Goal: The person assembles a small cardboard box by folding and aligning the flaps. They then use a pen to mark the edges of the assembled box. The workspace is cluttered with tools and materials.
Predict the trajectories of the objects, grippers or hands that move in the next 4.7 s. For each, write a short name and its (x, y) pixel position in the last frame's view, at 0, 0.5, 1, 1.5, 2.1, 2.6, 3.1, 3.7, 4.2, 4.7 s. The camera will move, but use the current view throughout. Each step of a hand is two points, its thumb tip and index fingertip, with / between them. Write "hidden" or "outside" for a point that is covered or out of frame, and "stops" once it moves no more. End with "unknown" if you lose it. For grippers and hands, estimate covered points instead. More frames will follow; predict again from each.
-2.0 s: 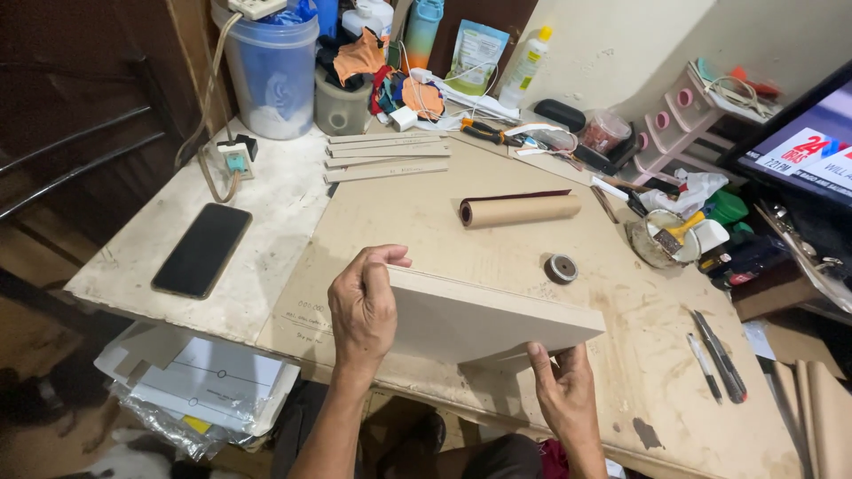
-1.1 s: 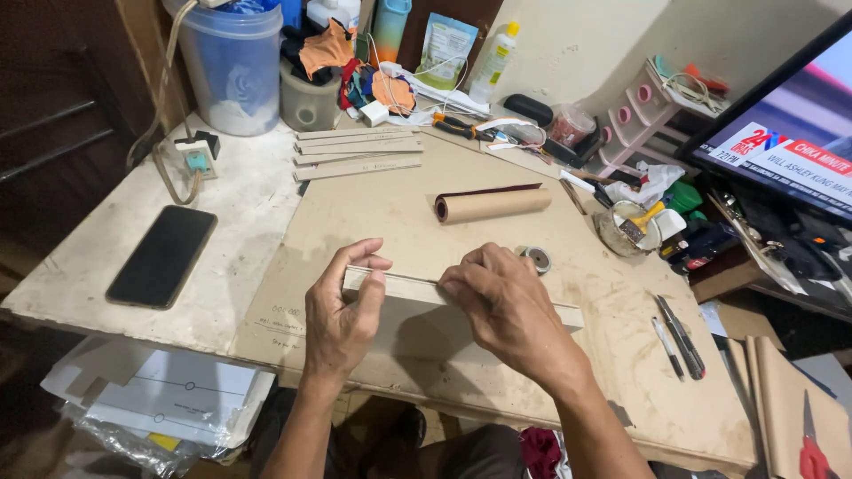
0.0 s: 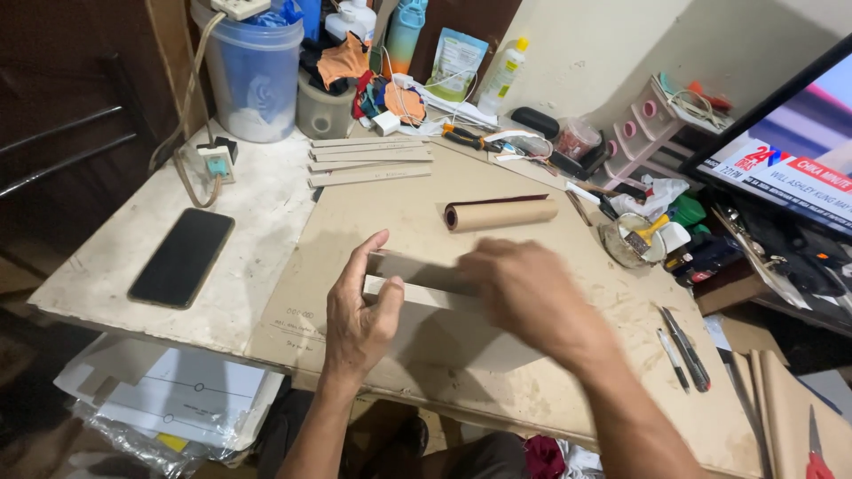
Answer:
stack of cardboard sheets: (450, 330) (462, 322) (463, 325) (464, 326) (463, 326) (464, 328) (472, 326) (462, 318) (463, 318) (446, 325)
single cardboard sheet: (426, 275) (756, 303) (660, 338) (555, 279) (584, 256) (484, 238) (474, 260) hidden hidden hidden
left hand: (393, 284)/(389, 234) (392, 278)/(388, 238) (393, 276)/(405, 272) (391, 275)/(407, 267) (393, 272)/(405, 258) (404, 286)/(417, 239) (397, 272)/(413, 264) (381, 281)/(375, 264) (405, 296)/(369, 245) (385, 312)/(343, 283)
right hand: (478, 281)/(465, 288) outside (734, 335)/(733, 322) (641, 283)/(631, 277) (665, 266)/(659, 258) (549, 280)/(539, 273) (559, 259)/(554, 233) (594, 289)/(558, 265) (531, 334)/(528, 335) (527, 344)/(531, 353)

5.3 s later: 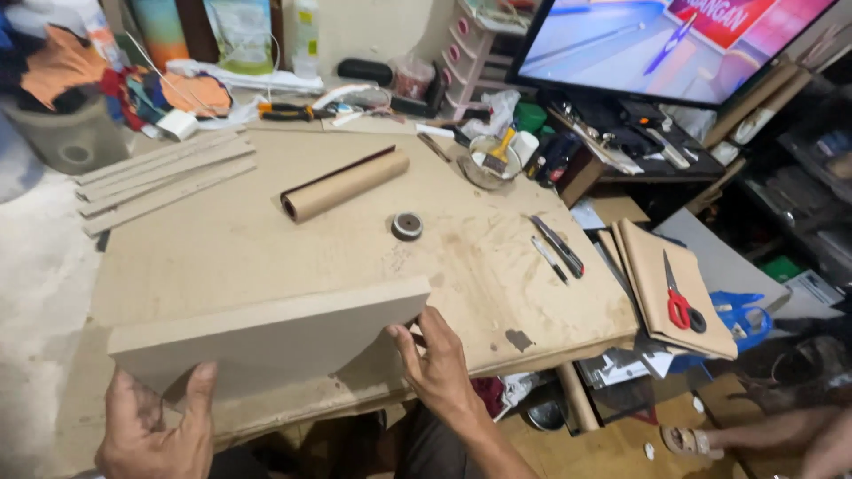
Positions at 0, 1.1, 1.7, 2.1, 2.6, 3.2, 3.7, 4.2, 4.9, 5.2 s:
stack of cardboard sheets: (280, 349) (306, 339) (295, 353) (281, 352) (281, 349) (275, 355) (260, 362) (284, 359) (287, 360) (295, 363)
single cardboard sheet: hidden hidden hidden hidden hidden hidden (212, 318) (377, 223) (278, 258) (355, 197)
left hand: (207, 362)/(143, 354) (211, 378)/(138, 321) (210, 380)/(142, 339) (215, 378)/(140, 333) (216, 368)/(148, 335) (211, 375)/(152, 341) (218, 386)/(148, 345) (216, 385)/(148, 348) (211, 389)/(142, 351) (225, 394)/(128, 316)
right hand: (396, 330)/(400, 329) (398, 336)/(417, 338) (395, 337)/(405, 339) (396, 336)/(402, 326) (415, 293)/(394, 288) (368, 294)/(370, 296) (247, 302)/(259, 308) (429, 194)/(401, 168) (368, 217)/(349, 204) (408, 249)/(418, 249)

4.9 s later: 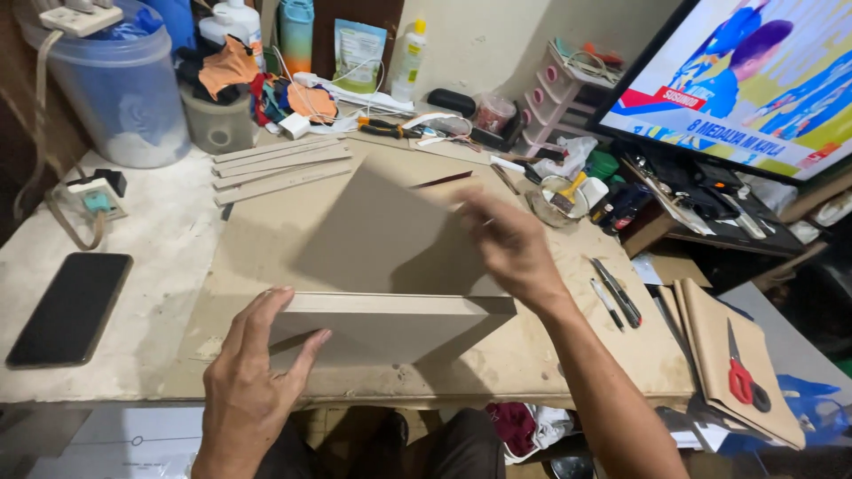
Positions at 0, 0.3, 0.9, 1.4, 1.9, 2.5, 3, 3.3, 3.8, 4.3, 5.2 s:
stack of cardboard sheets: (389, 329) (387, 336) (399, 327) (389, 324) (369, 325) (393, 324) (396, 318) (384, 323) (373, 321) (386, 321) (388, 316)
single cardboard sheet: (393, 242) (458, 204) (429, 291) hidden hidden hidden hidden hidden hidden hidden hidden
left hand: (323, 340)/(288, 294) (330, 347)/(266, 268) (341, 335)/(316, 302) (335, 321)/(310, 288) (317, 325)/(260, 367) (324, 331)/(270, 296) (330, 326)/(264, 274) (315, 320)/(268, 282) (309, 324)/(248, 268) (323, 324)/(290, 284) (318, 328)/(269, 291)
right hand: (474, 221)/(462, 207) (497, 257)/(504, 259) (516, 332)/(511, 312) (454, 340)/(464, 347) (465, 332)/(466, 307) (462, 337)/(470, 340) (461, 334)/(472, 317) (466, 330)/(469, 326) (463, 330)/(468, 315) (488, 318)/(496, 287) (475, 319)/(493, 283)

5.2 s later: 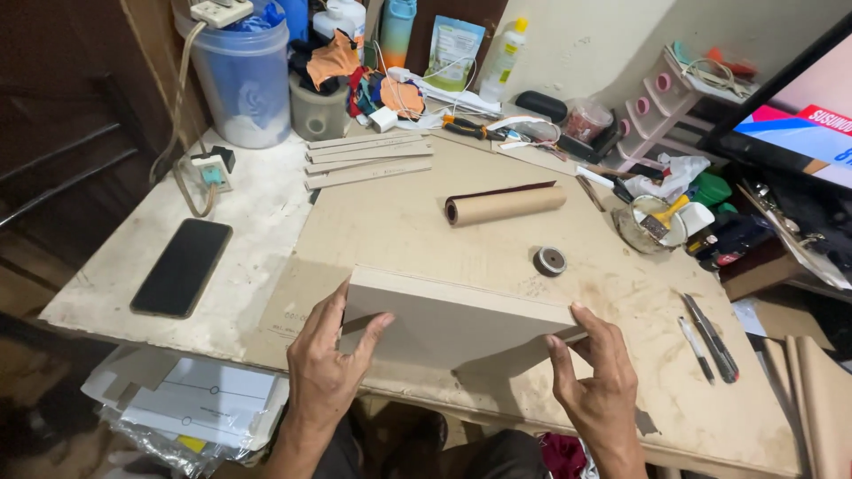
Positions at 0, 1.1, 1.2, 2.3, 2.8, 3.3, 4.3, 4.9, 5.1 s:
stack of cardboard sheets: (459, 323) (455, 329) (446, 329) (456, 328) (462, 331) (456, 341) (428, 347) (416, 348) (419, 349)
left hand: (389, 324)/(348, 280) (374, 326)/(336, 297) (370, 326)/(332, 300) (378, 330)/(339, 299) (385, 332)/(343, 297) (424, 259)/(406, 229) (417, 449)/(398, 368) (398, 464)/(396, 363) (411, 459)/(401, 367)
right hand: (550, 342)/(576, 308) (547, 343)/(576, 311) (547, 343)/(568, 317) (552, 348)/(567, 322) (556, 350)/(569, 324) (540, 406)/(554, 390) outside (521, 478)/(511, 465) (508, 452)/(485, 447)

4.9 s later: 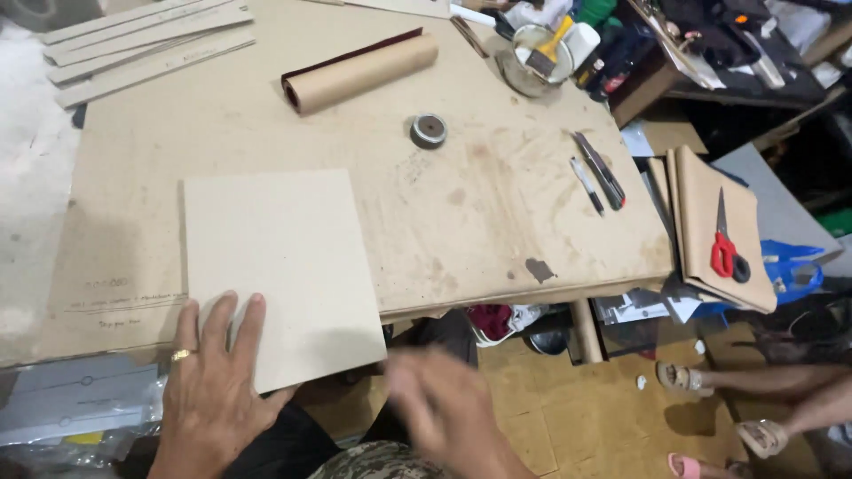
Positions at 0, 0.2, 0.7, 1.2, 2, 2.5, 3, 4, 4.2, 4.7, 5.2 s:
stack of cardboard sheets: (280, 273) (278, 273) (284, 273) (276, 271) (250, 251) (105, 273) (145, 264) (86, 268) (91, 264) (104, 263) (69, 282)
pen with black tip: (587, 185) (587, 185) (587, 185) (576, 163) (348, 301) (112, 373) (150, 348) (427, 230) (397, 225) (314, 235) (169, 235)
left hand: (295, 393)/(254, 298) (304, 386)/(255, 301) (285, 393)/(263, 296) (256, 343)/(257, 299) (273, 407)/(209, 299) (164, 394)/(111, 249) (172, 393)/(106, 254) (74, 347)/(86, 236) (85, 348)/(79, 243) (123, 360)/(74, 252) (98, 373)/(73, 240)
right hand: (395, 381)/(385, 369) (401, 348)/(383, 347) (454, 261)/(457, 285) (585, 191)/(587, 169) (310, 309)/(306, 261) (140, 363)/(160, 284) (173, 367)/(191, 278) (429, 217)/(408, 228) (389, 223)/(383, 248) (319, 224)/(324, 257) (225, 204)/(212, 233)

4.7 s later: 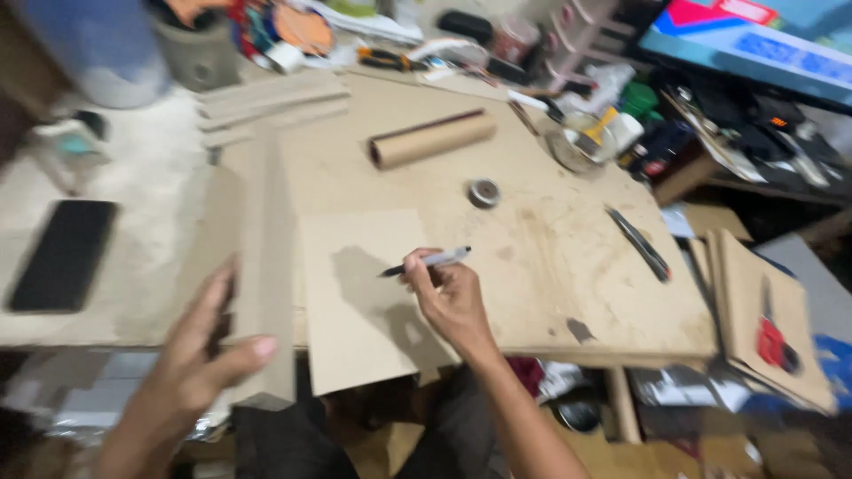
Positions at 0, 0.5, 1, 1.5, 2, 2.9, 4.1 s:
single cardboard sheet: hidden hidden hidden (291, 267) (362, 307) stops
pen with black tip: (426, 262) (367, 247) (297, 278) (313, 274) (481, 262) (348, 254) (292, 277)
left hand: (270, 341)/(239, 256) (273, 341)/(252, 246) (274, 341)/(251, 248) (269, 342)/(253, 252) (262, 342)/(249, 253) (265, 345)/(251, 252) (280, 348)/(258, 256)
right hand: (413, 257)/(409, 286) (365, 232)/(349, 252) (268, 297)/(289, 255) (280, 294)/(297, 256) (469, 254)/(453, 266) (357, 229)/(341, 256) (283, 298)/(292, 256)

